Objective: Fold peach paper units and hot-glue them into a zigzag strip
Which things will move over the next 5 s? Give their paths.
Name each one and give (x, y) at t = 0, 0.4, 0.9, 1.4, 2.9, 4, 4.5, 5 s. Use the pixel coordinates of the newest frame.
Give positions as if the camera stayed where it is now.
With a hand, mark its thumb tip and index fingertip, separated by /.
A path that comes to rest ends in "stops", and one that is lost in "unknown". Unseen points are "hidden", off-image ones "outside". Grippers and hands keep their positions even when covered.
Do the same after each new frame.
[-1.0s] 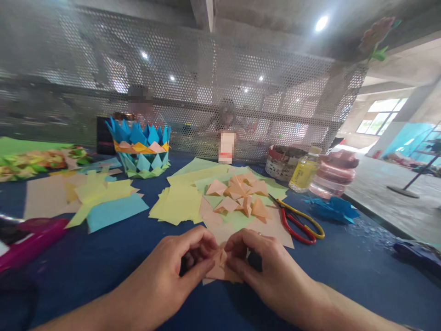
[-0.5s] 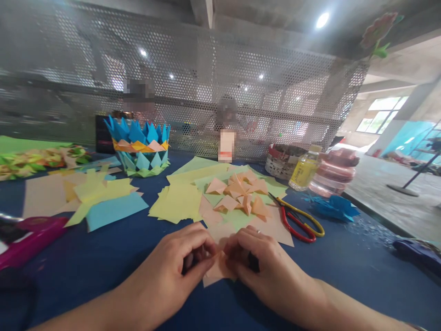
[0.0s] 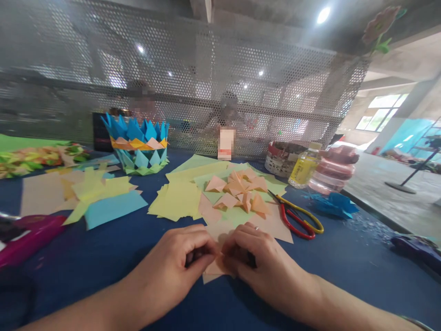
folded peach paper unit: (218, 261) (218, 260) (220, 260) (219, 258) (214, 259) (221, 225) (215, 221) (212, 230)
left hand: (212, 251)/(212, 265) (209, 251)/(212, 268) (206, 261)/(213, 283) (194, 268)/(216, 277) (210, 241)/(217, 252) (224, 233)/(218, 242) (217, 226)/(207, 241) (216, 224)/(203, 243)
right hand: (231, 258)/(226, 262) (230, 258)/(223, 263) (225, 260)/(227, 274) (232, 259)/(227, 274) (224, 251)/(238, 271) (213, 233)/(218, 220) (213, 223)/(219, 229) (214, 228)/(226, 249)

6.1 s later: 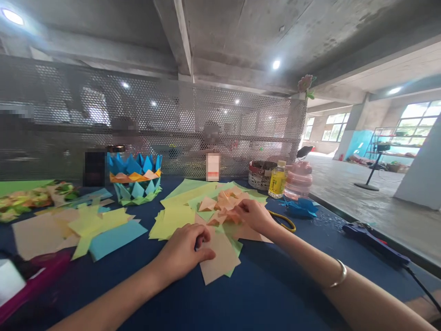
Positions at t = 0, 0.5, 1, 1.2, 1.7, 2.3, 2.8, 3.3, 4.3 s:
peach paper square: (218, 257) (219, 255) (212, 243) (209, 239) (213, 223) (216, 239) (213, 241) (213, 242) (195, 236)
green paper square: (236, 252) (236, 252) (226, 253) (222, 254) (192, 255) (117, 271) (110, 271) (87, 281) (87, 281)
left hand: (213, 251)/(209, 245) (208, 253)/(206, 256) unknown
right hand: (235, 208)/(237, 206) (221, 233)/(235, 232) (215, 240)/(233, 239) (215, 230)/(228, 244) (219, 213)/(228, 233) (219, 224)/(218, 214) (217, 223)/(217, 216) (218, 225)/(217, 215) (230, 234)/(211, 221)

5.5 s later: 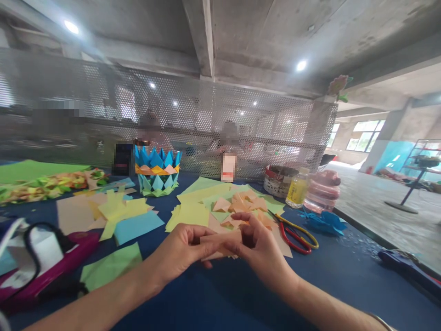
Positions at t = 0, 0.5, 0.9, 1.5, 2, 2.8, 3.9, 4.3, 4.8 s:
peach paper square: (220, 244) (220, 245) (220, 247) (218, 249) (217, 246) (215, 243) (210, 240) (214, 250) (217, 249)
left hand: (229, 244)/(231, 246) (225, 241)/(228, 244) (226, 242)/(228, 248) (229, 261)/(223, 258) (225, 259)/(218, 254) (221, 256)/(216, 249) (216, 250)/(211, 246) (223, 261)/(215, 258) (222, 261)/(217, 256)
right hand: (225, 240)/(231, 222) (227, 237)/(239, 249) (227, 238)/(240, 250) (226, 241)/(239, 257) (221, 251)/(231, 254) (225, 255)/(226, 241) (226, 251)/(227, 229) (220, 267)/(219, 239) (224, 263)/(220, 235)

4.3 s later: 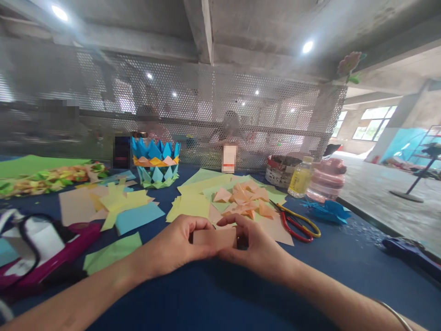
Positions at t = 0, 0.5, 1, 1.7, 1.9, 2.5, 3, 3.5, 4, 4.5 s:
peach paper square: (214, 239) (217, 239) (223, 230) (223, 230) (223, 231) (223, 230) (215, 235) (215, 244) (214, 253) (211, 267)
left hand: (223, 250)/(215, 247) (222, 250)/(217, 245) (215, 240)/(212, 233) (211, 241)/(209, 228) (211, 241)/(208, 227) (214, 241)/(212, 230) (216, 244)/(211, 241) (220, 244)/(214, 248) (221, 239)/(218, 245) (214, 258)/(219, 236)
right hand: (220, 256)/(219, 228) (224, 252)/(221, 225) (229, 240)/(227, 219) (228, 241)/(226, 221) (228, 241)/(225, 222) (227, 239)/(225, 221) (227, 244)/(222, 223) (227, 235)/(224, 217) (231, 237)/(224, 218) (221, 263)/(203, 251)

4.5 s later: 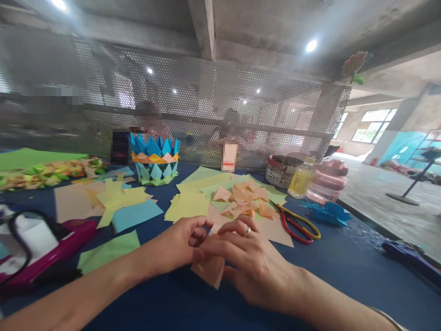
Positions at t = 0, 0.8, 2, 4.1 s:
peach paper square: (210, 268) (231, 266) (226, 277) (224, 270)
left hand: (213, 259)/(219, 236) (196, 272)/(234, 263) (222, 274)/(217, 282) unknown
right hand: (221, 265)/(203, 252) (249, 264)/(239, 282) (231, 277)/(236, 277) (239, 279)/(237, 259)

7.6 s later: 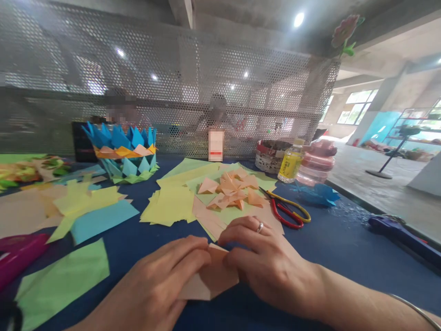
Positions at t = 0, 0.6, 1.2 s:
left hand: (177, 275)/(211, 262) (195, 283)/(206, 305) (201, 280)/(210, 297)
right hand: (236, 252)/(229, 272) (227, 295)/(220, 296) (221, 287)/(226, 288)

